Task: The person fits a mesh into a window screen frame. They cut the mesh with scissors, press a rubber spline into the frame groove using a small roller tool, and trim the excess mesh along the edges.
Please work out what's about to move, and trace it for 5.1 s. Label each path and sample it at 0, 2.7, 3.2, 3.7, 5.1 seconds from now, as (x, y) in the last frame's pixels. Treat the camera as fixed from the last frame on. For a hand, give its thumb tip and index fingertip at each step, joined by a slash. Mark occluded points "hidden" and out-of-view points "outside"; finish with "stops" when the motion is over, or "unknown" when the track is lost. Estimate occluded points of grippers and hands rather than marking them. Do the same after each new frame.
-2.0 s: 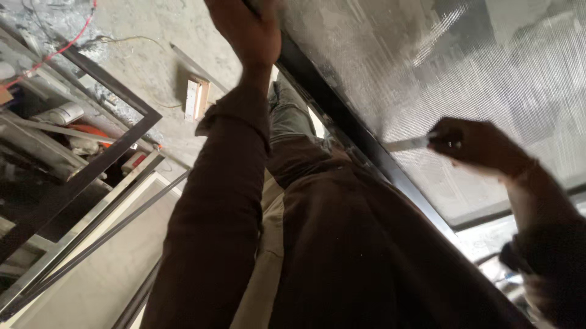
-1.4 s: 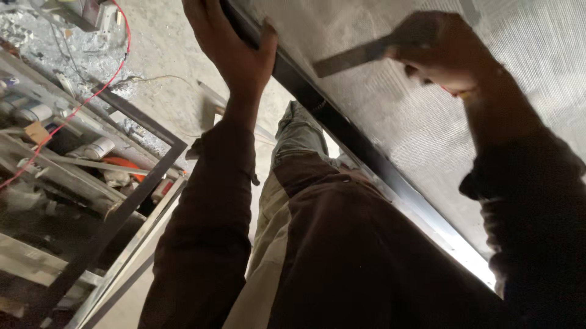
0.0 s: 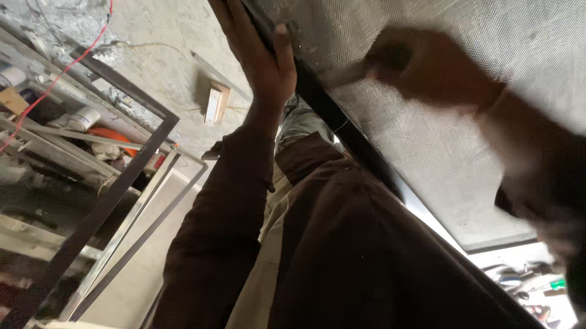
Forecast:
metal try square: (364, 69) (413, 96) (408, 104) (412, 110) outside
right hand: (369, 71)/(371, 66) (440, 105)/(440, 103) (422, 111)/(424, 107) (418, 116)/(418, 114) outside

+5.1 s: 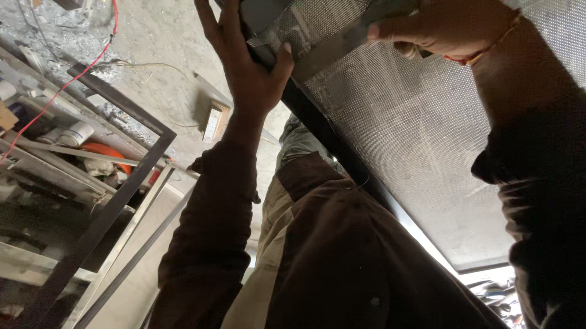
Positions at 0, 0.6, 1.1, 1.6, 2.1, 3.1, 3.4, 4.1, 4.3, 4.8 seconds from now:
metal try square: (353, 37) (345, 69) (353, 77) (370, 92) (361, 70) (340, 17) (324, 25) (328, 59) (388, 111) (436, 212)
left hand: (287, 44)/outside (267, 40)/(228, 2) (264, 41)/(227, 1) (266, 40)/(227, 5) (266, 37)/outside (263, 42)/outside (267, 44)/outside (264, 45)/outside (262, 48)/outside (308, 110)/(261, 79)
right hand: (372, 36)/(383, 43) (337, 73)/(339, 63) (356, 84)/(359, 81) (380, 102)/(382, 97) (386, 75)/(388, 70) (374, 21)/(382, 27) (340, 30)/(356, 27) (339, 68)/(343, 58) (403, 119)/(401, 114) (447, 219)/(441, 214)

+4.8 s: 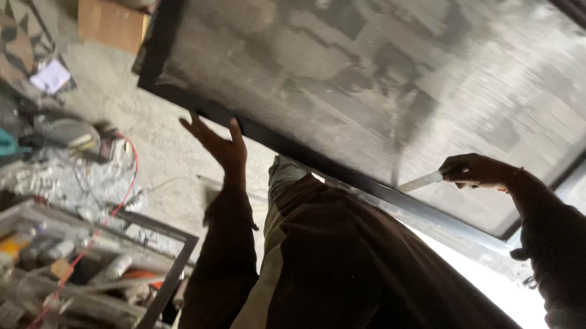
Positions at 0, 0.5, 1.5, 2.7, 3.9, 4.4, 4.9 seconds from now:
metal try square: (432, 178) (503, 220) (488, 198) (449, 220) (421, 196) (302, 192) (231, 193)
large brass-handled scissors: hidden (568, 285) (568, 285) (568, 285) (537, 272) (550, 267) (420, 158)
left hand: (234, 119)/(190, 111) (345, 174)/(329, 148) (469, 215)/(466, 198) (445, 221)/(438, 223) (410, 202)/(405, 210) (295, 210)/(302, 209) (231, 205)/(235, 202)
right hand: (446, 179)/(441, 179) (513, 221)/(508, 214) (454, 235)/(484, 218) (487, 227)/(502, 222) (505, 284)/(514, 279) (528, 256)/(548, 256) (412, 169)/(424, 172)

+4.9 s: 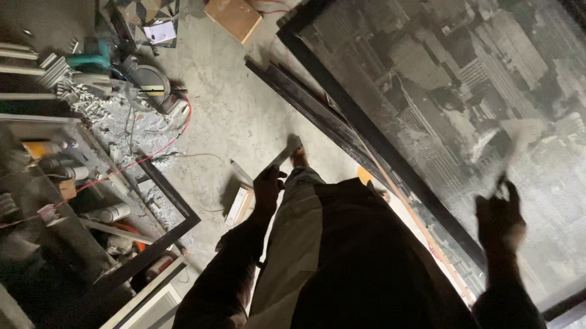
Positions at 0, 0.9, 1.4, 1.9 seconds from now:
metal try square: (282, 157) (219, 201) (221, 169) (292, 128)
large brass-handled scissors: (506, 169) (290, 50) (404, 80) (470, 120)
left hand: (277, 168)/(281, 168) (219, 218)/(218, 214) (219, 178)/(223, 177) (293, 129)/(296, 103)
right hand: (476, 196)/(487, 203) (331, 81)/(333, 56) (423, 108)/(429, 98) (459, 144)/(454, 151)

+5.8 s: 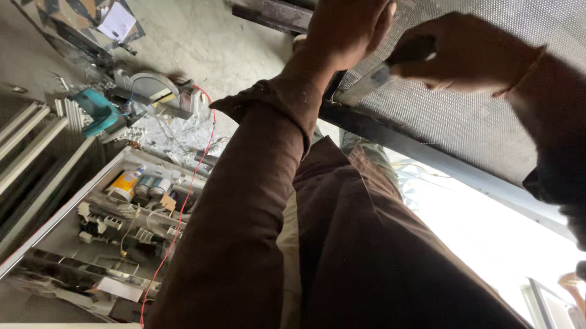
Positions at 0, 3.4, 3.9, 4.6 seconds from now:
metal try square: (377, 77) (382, 136) (471, 215) (505, 186)
right hand: (393, 75)/(403, 70) (374, 128)/(373, 130) (482, 214)/(462, 209) (526, 154)/(511, 153)

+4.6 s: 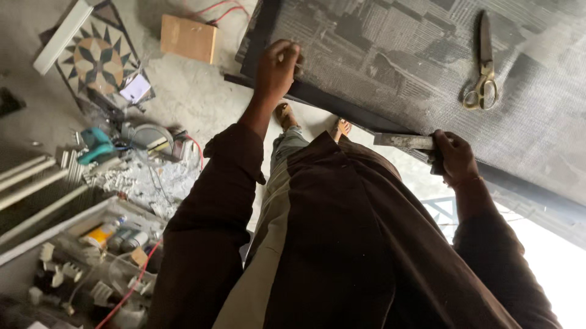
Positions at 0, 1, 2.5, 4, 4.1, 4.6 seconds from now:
metal try square: (414, 143) (428, 66) stops
large brass-handled scissors: (484, 66) (492, 69) (333, 122) (386, 82) (386, 85) (360, 208)
left hand: (296, 47)/(300, 55) (315, 63)/(316, 57) (329, 62)/(323, 61) (248, 87)/(273, 62) (247, 81)/(275, 64) (265, 79)/(277, 74)
right hand: (439, 133)/(430, 138) (474, 94)/(486, 91) (346, 128)/(351, 114) (398, 120)/(407, 120) (396, 128)/(404, 129) (346, 224)/(351, 229)

